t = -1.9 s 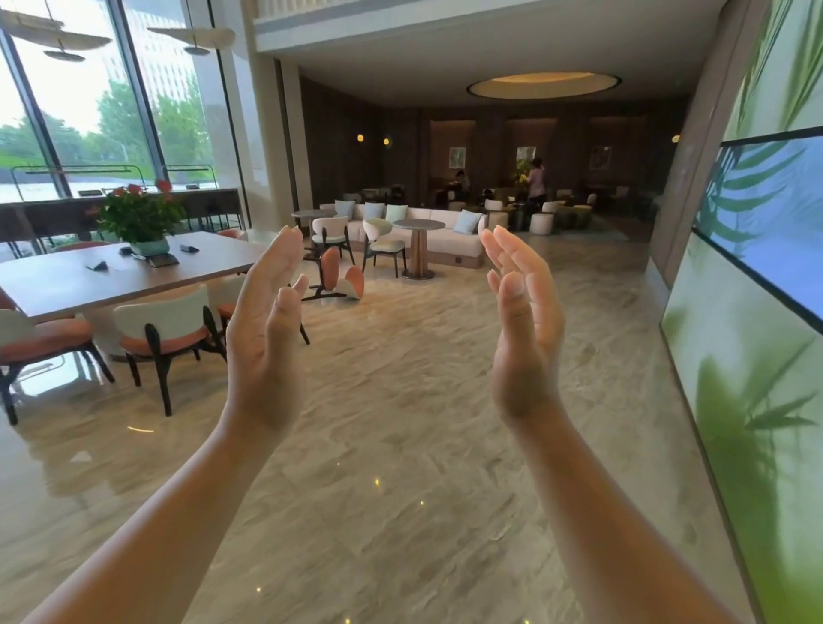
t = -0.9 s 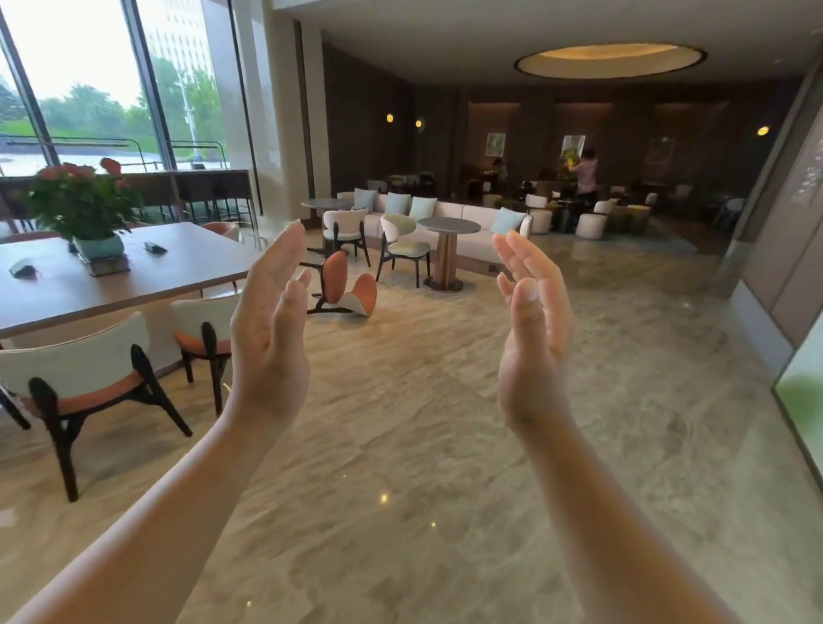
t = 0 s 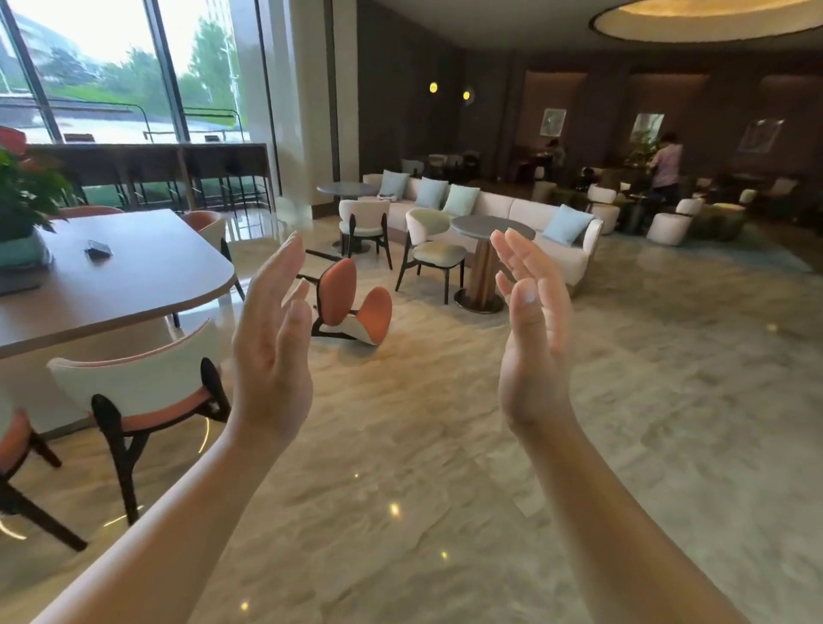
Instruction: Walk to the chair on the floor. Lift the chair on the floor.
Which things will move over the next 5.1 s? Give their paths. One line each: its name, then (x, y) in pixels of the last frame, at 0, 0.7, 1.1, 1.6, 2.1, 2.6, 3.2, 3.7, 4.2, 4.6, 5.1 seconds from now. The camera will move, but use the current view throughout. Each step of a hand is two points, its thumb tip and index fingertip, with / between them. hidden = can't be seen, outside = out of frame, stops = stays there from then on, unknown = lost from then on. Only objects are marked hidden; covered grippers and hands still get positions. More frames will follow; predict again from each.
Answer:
left hand: (299, 289)/(296, 247) (374, 190)/(369, 183) (385, 179)/(380, 171) (376, 176)/(370, 170) (374, 180)/(363, 180) (362, 198)/(352, 197) (358, 242)/(349, 246) (368, 301)/(361, 308) (369, 334)/(372, 345) (369, 337)/(369, 346) (361, 308)/(362, 317)
right hand: (525, 268)/(504, 226) (431, 179)/(431, 175) (427, 167)/(425, 162) (405, 165)/(403, 162) (391, 174)/(386, 173) (375, 185)/(372, 183) (367, 227)/(362, 229) (373, 290)/(372, 292) (383, 314)/(390, 318) (382, 320)/(388, 322) (376, 292)/(383, 293)

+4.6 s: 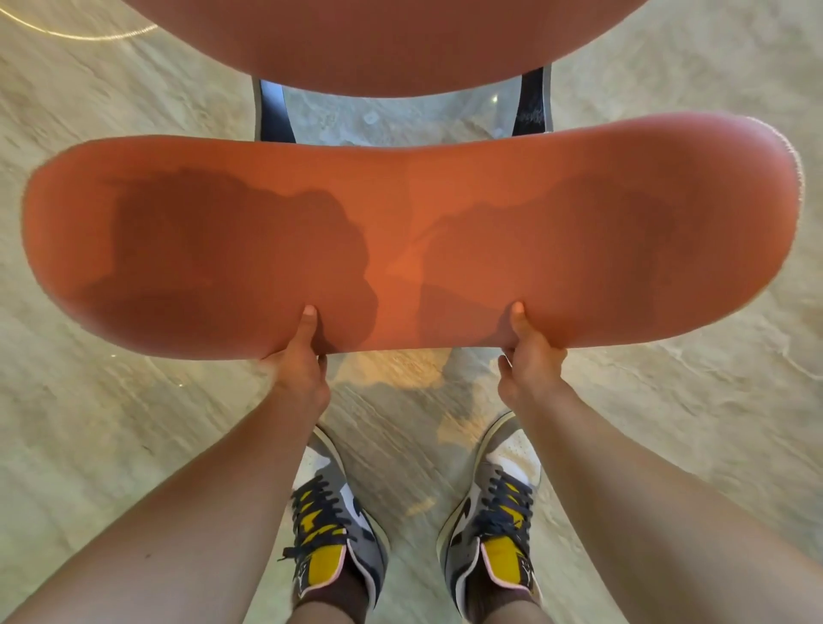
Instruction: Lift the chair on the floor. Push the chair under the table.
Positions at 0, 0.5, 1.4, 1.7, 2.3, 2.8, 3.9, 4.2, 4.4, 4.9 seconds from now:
left hand: (313, 308)/(292, 322) (206, 224)/(135, 288) unknown
right hand: (509, 303)/(534, 326) (623, 216)/(670, 282) unknown

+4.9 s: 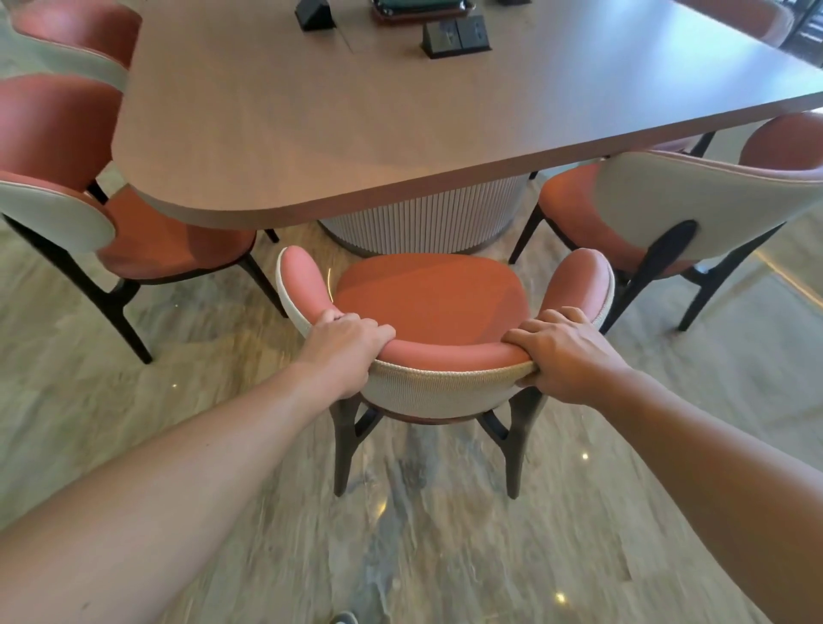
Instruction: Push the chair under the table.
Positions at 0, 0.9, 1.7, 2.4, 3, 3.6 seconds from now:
left hand: (358, 354)/(383, 345) (401, 322)/(429, 310) (437, 332)/(459, 318) (398, 282)/(421, 269) (401, 299)/(425, 284) (400, 310)/(421, 290)
right hand: (511, 375)/(495, 343) (554, 322)/(533, 296) (572, 310)/(552, 291) (534, 265)/(513, 245) (537, 284)/(519, 262) (524, 289)/(510, 270)

